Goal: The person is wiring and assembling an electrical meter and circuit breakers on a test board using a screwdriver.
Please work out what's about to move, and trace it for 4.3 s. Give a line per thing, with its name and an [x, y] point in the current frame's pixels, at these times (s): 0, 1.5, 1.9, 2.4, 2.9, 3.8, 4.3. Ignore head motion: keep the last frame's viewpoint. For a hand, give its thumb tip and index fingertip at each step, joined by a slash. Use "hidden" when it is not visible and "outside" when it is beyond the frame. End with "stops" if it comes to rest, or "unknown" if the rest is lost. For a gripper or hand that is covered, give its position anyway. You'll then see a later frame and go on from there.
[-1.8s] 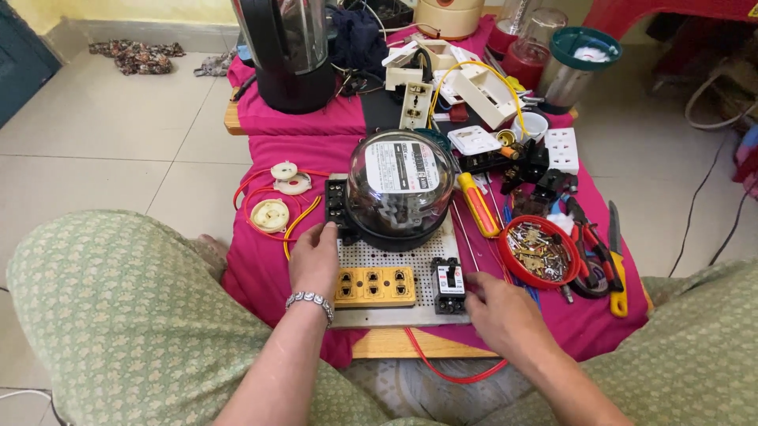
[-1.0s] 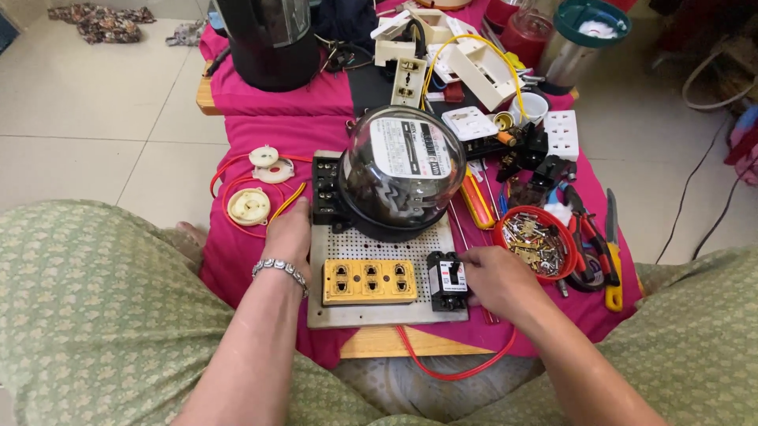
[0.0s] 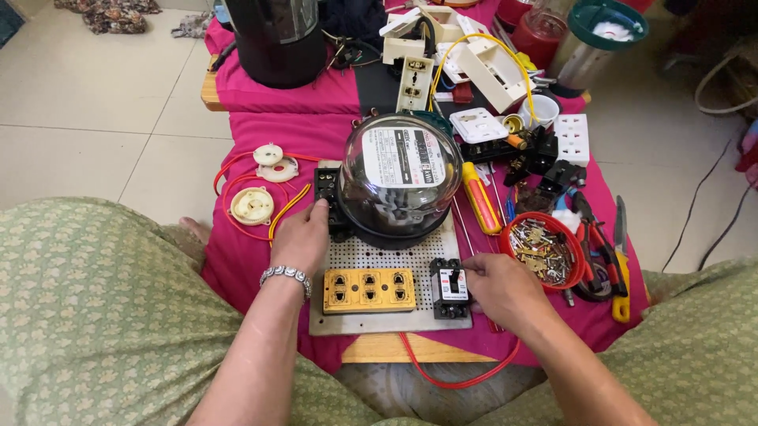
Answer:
small white plastic gear: [268, 154] [271, 150] [278, 155] [282, 151] [286, 152] [282, 152] [284, 133]
white plastic disc with centre hole: [277, 169] [277, 169] [277, 169] [290, 165] [287, 162] [282, 163] [281, 146]
left hand: [328, 203]/[319, 214] [286, 159]/[266, 149] [297, 164]/[270, 152] [313, 178]/[276, 145] [298, 169]/[288, 152] [295, 170]/[282, 149] [306, 156]/[286, 129]
right hand: [470, 279]/[463, 272] [458, 242]/[453, 250] [455, 239]/[450, 244] [458, 240]/[451, 245] [452, 243]/[447, 248] [457, 244]/[448, 245] [466, 232]/[461, 225]

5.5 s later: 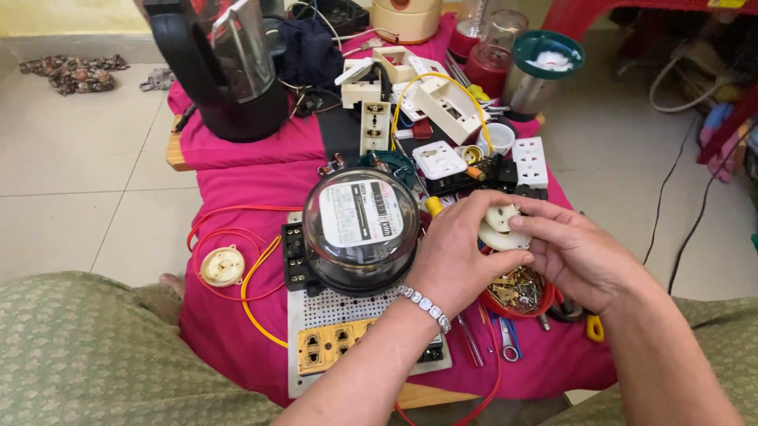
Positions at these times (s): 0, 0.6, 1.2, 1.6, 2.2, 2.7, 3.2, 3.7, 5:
small white plastic gear: [502, 217] [499, 207] [489, 256] [496, 264] stops
white plastic disc with centre hole: [506, 235] [524, 237] [546, 257] [535, 266] [525, 267] stops
cream round plastic cover: [221, 266] [221, 266] [221, 266] [221, 266] [225, 263] [228, 260] [222, 258] [280, 215] [532, 295]
left hand: [523, 261]/[509, 208] [495, 223]/[499, 203] [487, 262]/[492, 244] [489, 264]/[500, 247] [242, 240]/[235, 201] [239, 269]/[214, 263] [239, 260]/[222, 260] [264, 198]/[281, 187] [406, 284]/[423, 271]
right hand: [521, 222]/[500, 205] [543, 231]/[522, 209] [561, 252]/[553, 239] [543, 260]/[542, 250] [537, 217]/[533, 213] [494, 224]/[486, 219] [482, 232]/[473, 227] [464, 214]/[454, 208] [538, 296]/[542, 289]

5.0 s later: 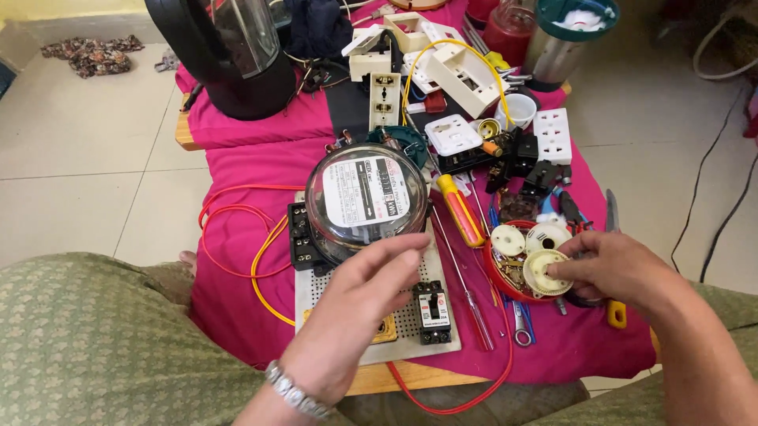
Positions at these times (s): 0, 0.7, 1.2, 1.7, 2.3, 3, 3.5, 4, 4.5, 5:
test board with electric meter, socket and breaker: [367, 263] [367, 263] [367, 263] [369, 268] [374, 272] [366, 257] [368, 267] [351, 277] [323, 214] [332, 180]
cream round plastic cover: [547, 272] [548, 277] [526, 281] stops
left hand: [412, 259]/[431, 245] [342, 269]/[360, 259] [318, 158]/[318, 169] [317, 139]/[331, 177] [312, 195]/[296, 221] [302, 174]/[303, 182] [304, 189]/[315, 193] [245, 211]/[265, 207] [205, 204]/[226, 198] [243, 205]/[255, 205]
right hand: [553, 273]/[558, 266] [561, 272]/[578, 264] [470, 313]/[469, 330] [466, 331]/[463, 332] [466, 340]/[463, 330] [448, 362]/[426, 363] [414, 348]/[420, 342] [414, 356]/[423, 331] [412, 236]/[429, 195] [427, 158]/[436, 117]

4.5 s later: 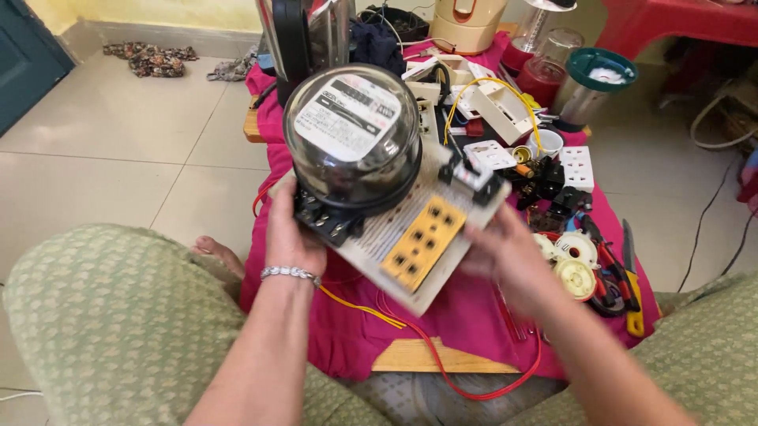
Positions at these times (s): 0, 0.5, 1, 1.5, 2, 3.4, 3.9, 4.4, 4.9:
test board with electric meter, socket and breaker: [385, 199] [391, 174] [385, 171] [380, 178] [378, 188] [388, 197] [383, 190] [299, 185] [306, 191]
left hand: [289, 176]/[301, 176] [317, 183]/[318, 188] [302, 191]/[306, 187] [302, 199]/[309, 195] [300, 196]/[311, 192] [298, 205]/[317, 203] [290, 205]/[309, 202] [205, 210]/[230, 206] [206, 211]/[232, 218]
right hand: [462, 225]/[475, 195] [476, 165]/[483, 135] [462, 159]/[468, 124] [457, 162]/[461, 128] [456, 173]/[457, 145] [465, 170]/[476, 156] [466, 164]/[472, 147] [376, 186]/[385, 155] [372, 189]/[384, 166]

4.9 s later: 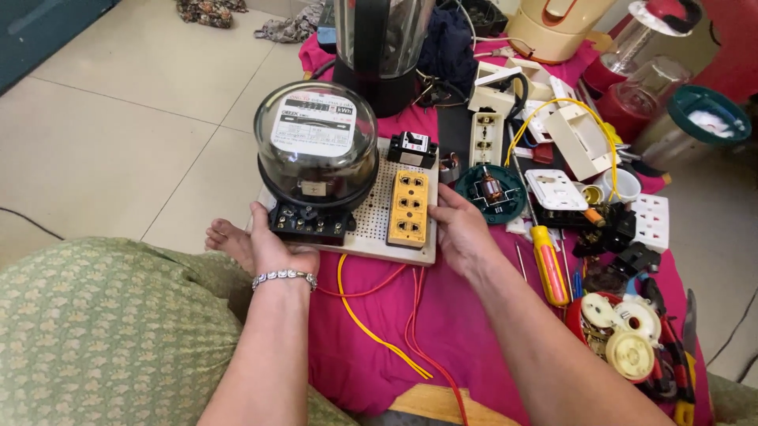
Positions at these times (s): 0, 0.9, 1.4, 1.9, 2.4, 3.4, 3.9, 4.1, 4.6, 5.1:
test board with electric meter, socket and breaker: [349, 195] [359, 185] [359, 173] [295, 144] [298, 160] [316, 166] [350, 178] [370, 194] [336, 185] [364, 187]
bunch of red and yellow wires: [346, 293] [346, 293] [346, 293] [346, 293] [418, 269] [479, 258] [642, 282] [647, 285] [649, 284] [635, 274]
left hand: [239, 199]/[263, 207] [301, 171]/[287, 189] [291, 179]/[285, 189] [198, 158]/[214, 164] [213, 173]/[225, 178] [236, 178]/[245, 182] [270, 197]/[269, 184] [303, 203]/[307, 192] [271, 203]/[257, 203] [310, 195]/[305, 185]
right hand: [425, 209]/[440, 181] [438, 199]/[453, 178] [449, 182]/[468, 161] [321, 314]/[337, 244] [418, 269]/[427, 261] [466, 229]/[459, 219] [697, 234]/[687, 238] [737, 272]/[723, 269] [715, 256]/[700, 258] [686, 248]/[668, 246]

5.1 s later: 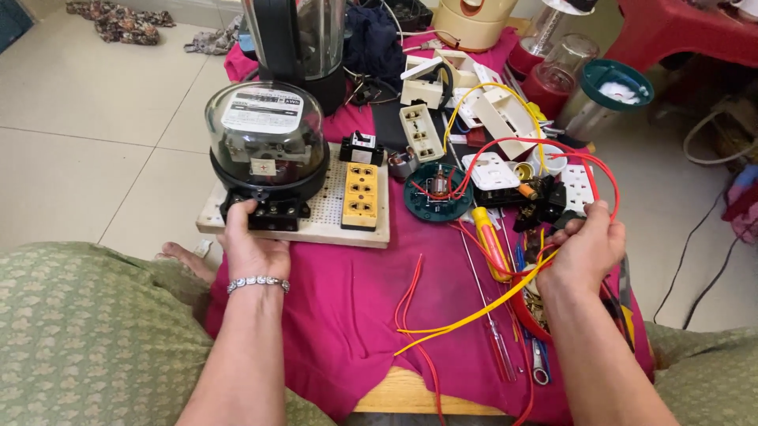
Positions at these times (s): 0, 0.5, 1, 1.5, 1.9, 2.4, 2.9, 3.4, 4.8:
bunch of red and yellow wires: [563, 237] [541, 238] [540, 242] [547, 246] [546, 247] [534, 238] [530, 238] [579, 187] [406, 208]
left hand: [248, 205]/[245, 196] [259, 211]/[271, 224] [275, 228]/[282, 282] [374, 243]/[344, 204] [376, 237]/[346, 198] [271, 247]/[236, 250] [308, 247]/[274, 236] [457, 254]/[403, 206] [364, 215]/[376, 218]
right hand: [606, 206]/[592, 207] [584, 197]/[576, 203] [584, 200]/[575, 205] [588, 207]/[576, 214] [578, 208]/[572, 216] [566, 196]/[558, 203] [564, 194]/[556, 203] [615, 136]/[594, 129] [463, 222]/[458, 206]

